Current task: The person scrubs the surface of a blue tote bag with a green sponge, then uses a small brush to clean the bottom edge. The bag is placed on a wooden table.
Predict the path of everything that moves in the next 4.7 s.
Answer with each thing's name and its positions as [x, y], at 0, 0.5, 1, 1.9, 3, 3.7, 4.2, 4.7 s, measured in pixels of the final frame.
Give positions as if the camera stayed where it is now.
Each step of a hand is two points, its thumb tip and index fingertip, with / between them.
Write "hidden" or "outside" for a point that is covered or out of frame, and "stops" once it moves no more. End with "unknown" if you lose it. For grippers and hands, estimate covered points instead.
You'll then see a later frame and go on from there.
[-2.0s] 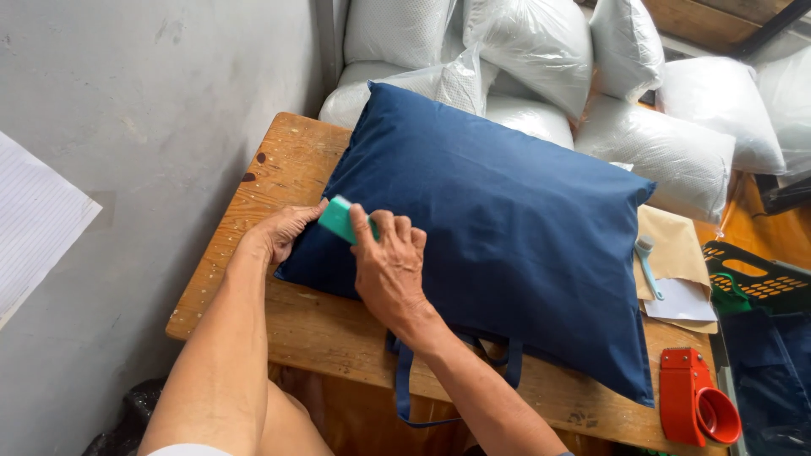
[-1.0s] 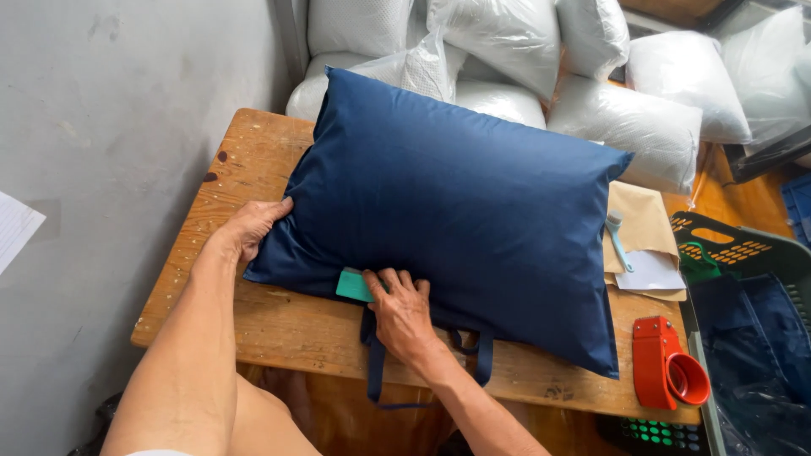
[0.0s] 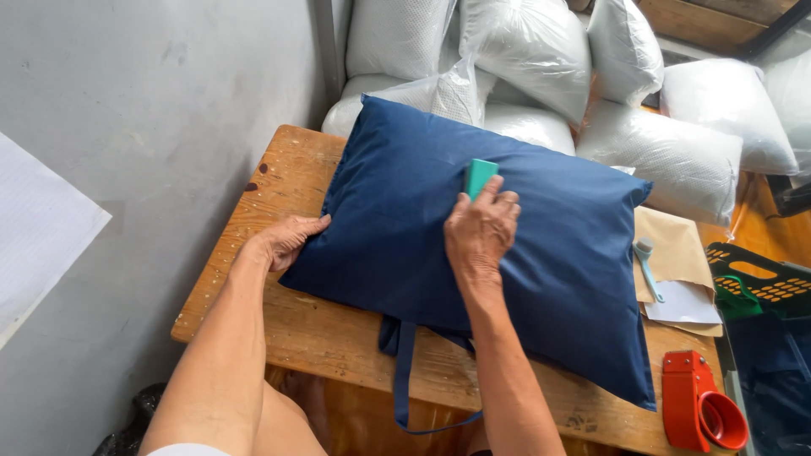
stuffed blue tote bag: [479, 241] [480, 237] [465, 234] [464, 232] [472, 256] stops
green sponge block: [480, 182] [316, 225] [556, 177] [542, 219] [403, 301] [391, 203] [332, 259] [375, 304]
left hand: [337, 221]/[341, 227] [322, 240]/[327, 240] [336, 246]/[339, 249] [335, 247]/[337, 250] [366, 300]/[362, 286] [381, 308]/[358, 288] [381, 308]/[366, 291] [346, 302]/[373, 299]
right hand: [461, 198]/[499, 177] [314, 250]/[322, 211] [538, 183]/[565, 173] [524, 235]/[558, 216] [415, 324]/[413, 287] [404, 230]/[402, 194] [337, 274]/[331, 249] [389, 321]/[371, 294]

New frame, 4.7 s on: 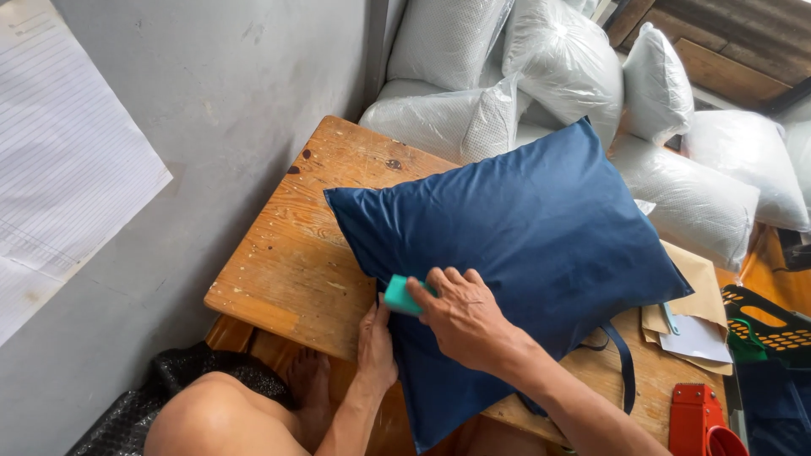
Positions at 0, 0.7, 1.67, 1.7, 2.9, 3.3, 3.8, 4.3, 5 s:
stuffed blue tote bag: [507, 260] [503, 262] [502, 230] [504, 228] [490, 225] [497, 229] [499, 234] [484, 216] [512, 218]
green sponge block: [408, 296] outside [463, 393] [473, 388] [707, 364] [709, 310] [697, 325] stops
small light blue brush: [669, 317] [669, 317] [669, 317] [669, 317] [669, 317] [669, 317] [660, 290] [611, 316] [564, 347]
left hand: [383, 291]/[406, 292] [379, 279]/[401, 285] [385, 192]/[368, 218] [385, 188]/[366, 214] [440, 291]/[434, 287] [447, 314]/[438, 319] [442, 297]/[432, 305] [363, 196]/[337, 197] [472, 296]/[417, 268]
right hand: [423, 314]/[410, 285] outside/[423, 448] [476, 409]/[461, 365] [483, 414]/[470, 367] [686, 365]/[720, 364] [689, 314]/[716, 310] [658, 298]/[655, 293] [589, 308]/[586, 319] [535, 328]/[536, 342]

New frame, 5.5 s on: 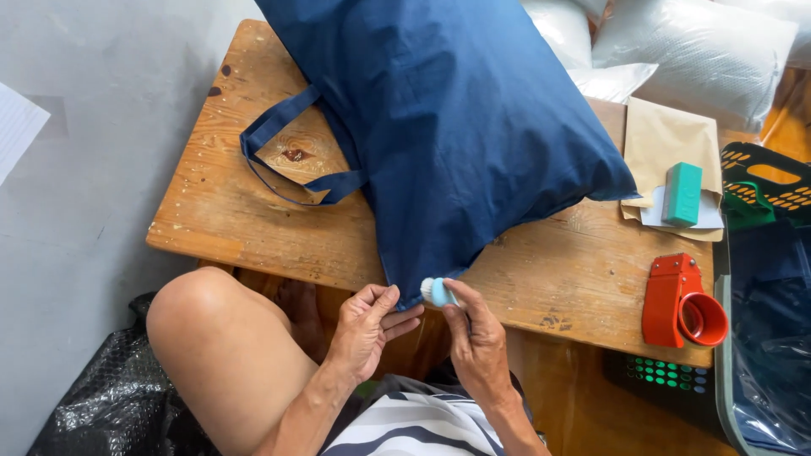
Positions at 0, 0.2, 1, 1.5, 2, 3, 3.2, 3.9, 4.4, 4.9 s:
stuffed blue tote bag: [444, 101] [442, 102] [442, 110] [437, 105] [436, 107] [428, 111] [428, 113] [427, 114] stops
small light blue brush: [446, 296] [410, 323] [416, 325] [450, 294] [433, 287] [399, 288] [446, 269] [405, 281] [417, 275] [407, 295]
left hand: [395, 290]/[393, 301] [391, 290]/[387, 304] [385, 291]/[383, 305] [380, 285]/[385, 282] [381, 282]/[393, 273] [371, 275]/[390, 272] [368, 276]/[386, 271] [380, 266]/[395, 270] [377, 267]/[401, 266] [364, 261]/[376, 292]
right hand: [450, 308]/[446, 283] [408, 328]/[403, 307] [414, 332]/[410, 308] [447, 300]/[450, 277] [429, 295]/[434, 270] [398, 294]/[393, 271] [443, 273]/[446, 253] [411, 293]/[405, 267] [421, 284]/[418, 261] [409, 305]/[406, 280]

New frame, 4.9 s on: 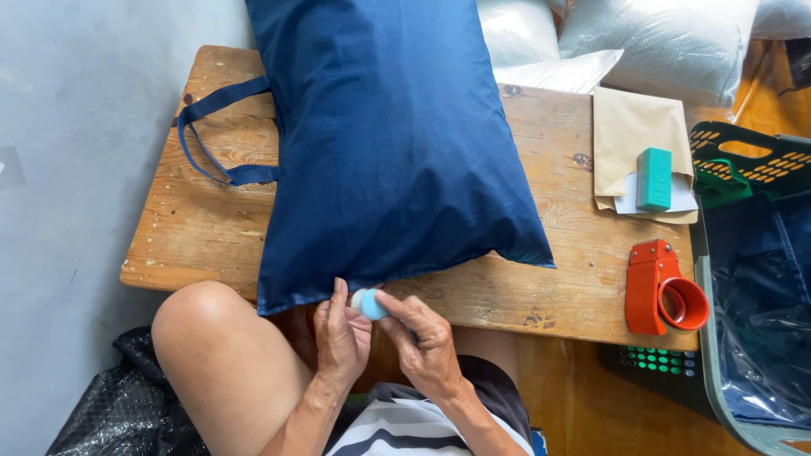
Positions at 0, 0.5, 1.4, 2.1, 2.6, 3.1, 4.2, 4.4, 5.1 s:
small light blue brush: [380, 310] [402, 294] [443, 280] [432, 281] [450, 282] [437, 290] [506, 295] [546, 301] [513, 314]
left hand: [339, 278]/[354, 308] [373, 278]/[394, 277] [385, 274]/[412, 273] [405, 263]/[424, 263] [428, 264]/[441, 263] [412, 275]/[416, 296] [447, 273]/[466, 277] [467, 268]/[486, 267] [480, 275]/[486, 292]
right hand: [385, 319]/[377, 295] [400, 299]/[394, 274] [441, 286]/[443, 260] [431, 286]/[427, 264] [450, 289]/[448, 270] [438, 297]/[438, 272] [503, 303]/[513, 282] [543, 308]/[556, 290] [510, 323]/[518, 299]

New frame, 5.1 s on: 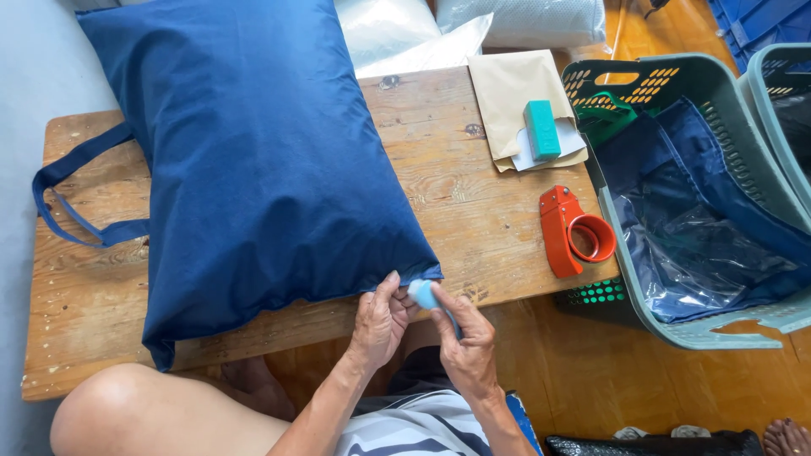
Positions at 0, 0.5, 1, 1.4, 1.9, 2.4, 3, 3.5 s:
stuffed blue tote bag: [256, 162] [257, 163] [252, 169] [275, 159] [272, 176] [267, 174] [265, 156] [284, 182]
small light blue brush: [433, 301] [399, 349] [463, 246] [468, 185] [341, 286] [392, 227] [516, 128] [426, 296]
left hand: [397, 273]/[407, 287] [396, 283]/[415, 298] [111, 326]/[53, 327] [122, 299]/[121, 312] [215, 356]/[219, 388] [166, 344]/[172, 377] [144, 290]/[115, 297] [326, 258]/[228, 220]
right hand: [434, 311]/[433, 286] [399, 353]/[382, 336] [461, 261]/[471, 229] [469, 197]/[475, 171] [347, 299]/[346, 267] [393, 238]/[399, 212] [512, 136]/[521, 123] [399, 304]/[419, 314]

